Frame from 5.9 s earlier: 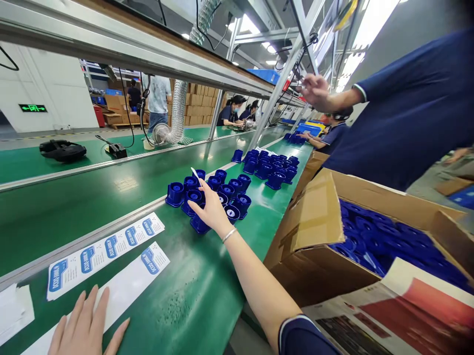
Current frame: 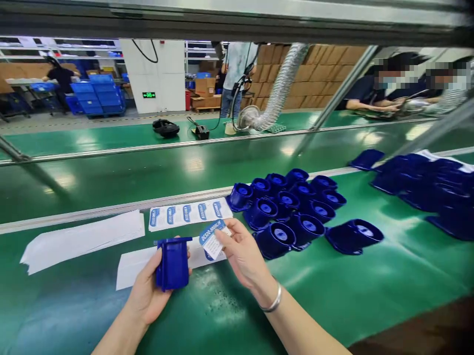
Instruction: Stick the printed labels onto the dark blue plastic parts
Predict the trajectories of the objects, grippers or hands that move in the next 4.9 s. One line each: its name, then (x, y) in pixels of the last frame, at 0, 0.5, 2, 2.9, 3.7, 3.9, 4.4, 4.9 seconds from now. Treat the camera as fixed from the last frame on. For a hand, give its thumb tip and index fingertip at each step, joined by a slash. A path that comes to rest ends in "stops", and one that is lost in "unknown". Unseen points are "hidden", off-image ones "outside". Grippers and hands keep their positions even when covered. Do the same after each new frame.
dark blue plastic part: (173, 262) (172, 263) (183, 264) stops
blue and white printed label: (214, 239) (209, 260) (203, 270) stops
left hand: (162, 247)/(175, 238) (169, 256)/(181, 251) (184, 273)/(175, 241) (185, 271)/(175, 242) (185, 271)/(175, 243) (185, 271)/(175, 243) (191, 276)/(178, 243) (190, 276)/(175, 242)
right hand: (218, 232)/(221, 227) (204, 255)/(211, 254) (195, 271)/(204, 268) stops

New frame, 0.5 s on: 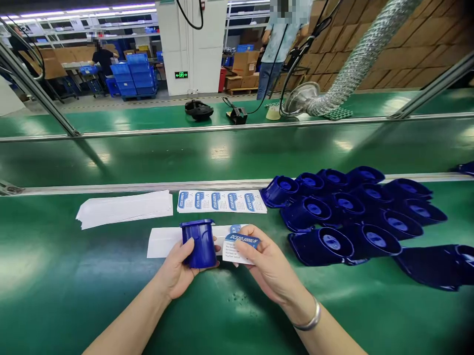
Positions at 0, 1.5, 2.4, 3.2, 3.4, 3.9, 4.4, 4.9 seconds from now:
dark blue plastic part: (199, 244) (209, 247) stops
blue and white printed label: (240, 248) (232, 257) (233, 257) (233, 257) (233, 258) (232, 257) (232, 255) (232, 253)
left hand: (196, 237)/(207, 234) (211, 255)/(201, 223) (212, 254)/(201, 224) (212, 254)/(200, 225) (212, 254)/(201, 225) (218, 260)/(204, 225) (217, 260)/(201, 225) (219, 256)/(198, 222)
right hand: (237, 243)/(242, 243) (224, 256)/(232, 255) (224, 256)/(232, 253) (224, 256)/(231, 254) (224, 256)/(231, 255) (223, 255)/(231, 255) (225, 254)/(230, 253) (225, 253)/(228, 249)

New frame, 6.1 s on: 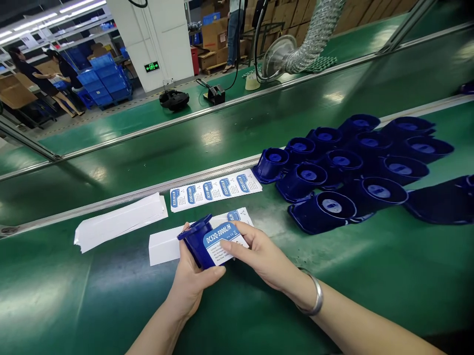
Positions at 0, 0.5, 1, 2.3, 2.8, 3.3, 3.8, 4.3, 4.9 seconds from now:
dark blue plastic part: (200, 244) (198, 243) (206, 256) (222, 255) (221, 249) (218, 267) (216, 262) (214, 272) (217, 258)
blue and white printed label: (224, 244) (219, 249) (215, 265) (219, 257) (217, 254) (211, 275) (211, 268) (207, 280) (211, 263)
left hand: (220, 260)/(191, 224) (210, 254)/(199, 229) (209, 268)/(203, 234) (208, 243)/(227, 243) (226, 262)/(217, 240) (207, 242)/(217, 243) (220, 260)/(219, 242) (206, 246)/(213, 249) (233, 271)/(214, 243)
right hand: (221, 241)/(217, 236) (228, 240)/(242, 251) (226, 242)/(241, 264) (229, 229)/(222, 217) (230, 230)/(223, 215) (227, 268)/(215, 232) (231, 259)/(217, 233) (224, 280)/(210, 245) (227, 261)/(214, 235)

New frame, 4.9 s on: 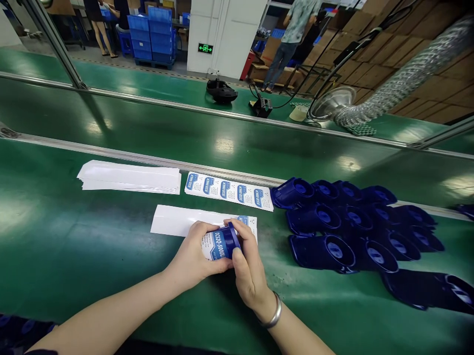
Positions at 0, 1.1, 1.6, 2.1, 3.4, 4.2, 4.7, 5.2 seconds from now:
dark blue plastic part: (223, 244) (234, 248) (101, 235) outside hidden hidden hidden hidden
blue and white printed label: (215, 246) (235, 242) (121, 216) hidden hidden hidden hidden hidden
white label backing strip: (203, 220) (203, 220) (203, 220) (203, 220) (140, 173) (135, 175) stops
blue and white printed label: (247, 223) (247, 223) (247, 223) (247, 223) (272, 217) (415, 212) outside (242, 225)
dark blue plastic part: (430, 290) (430, 290) (430, 290) (430, 290) (430, 290) (426, 261) (346, 215) (182, 210)
left hand: (233, 260)/(220, 231) (237, 272)/(231, 222) (119, 233)/(98, 207) outside (153, 179)/(152, 160) unknown

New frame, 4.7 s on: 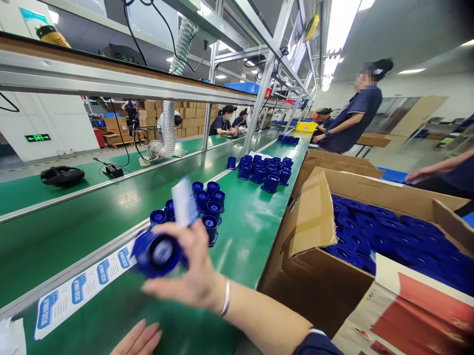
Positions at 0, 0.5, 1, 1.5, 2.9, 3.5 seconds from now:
blue and white printed label: (184, 201) (103, 346) (141, 330) (147, 332) (151, 348) (151, 351)
dark blue plastic part: (157, 252) outside outside outside outside outside
right hand: (139, 289)/(168, 222) outside/(108, 324) (109, 339)/(117, 314) outside/(119, 333) outside outside

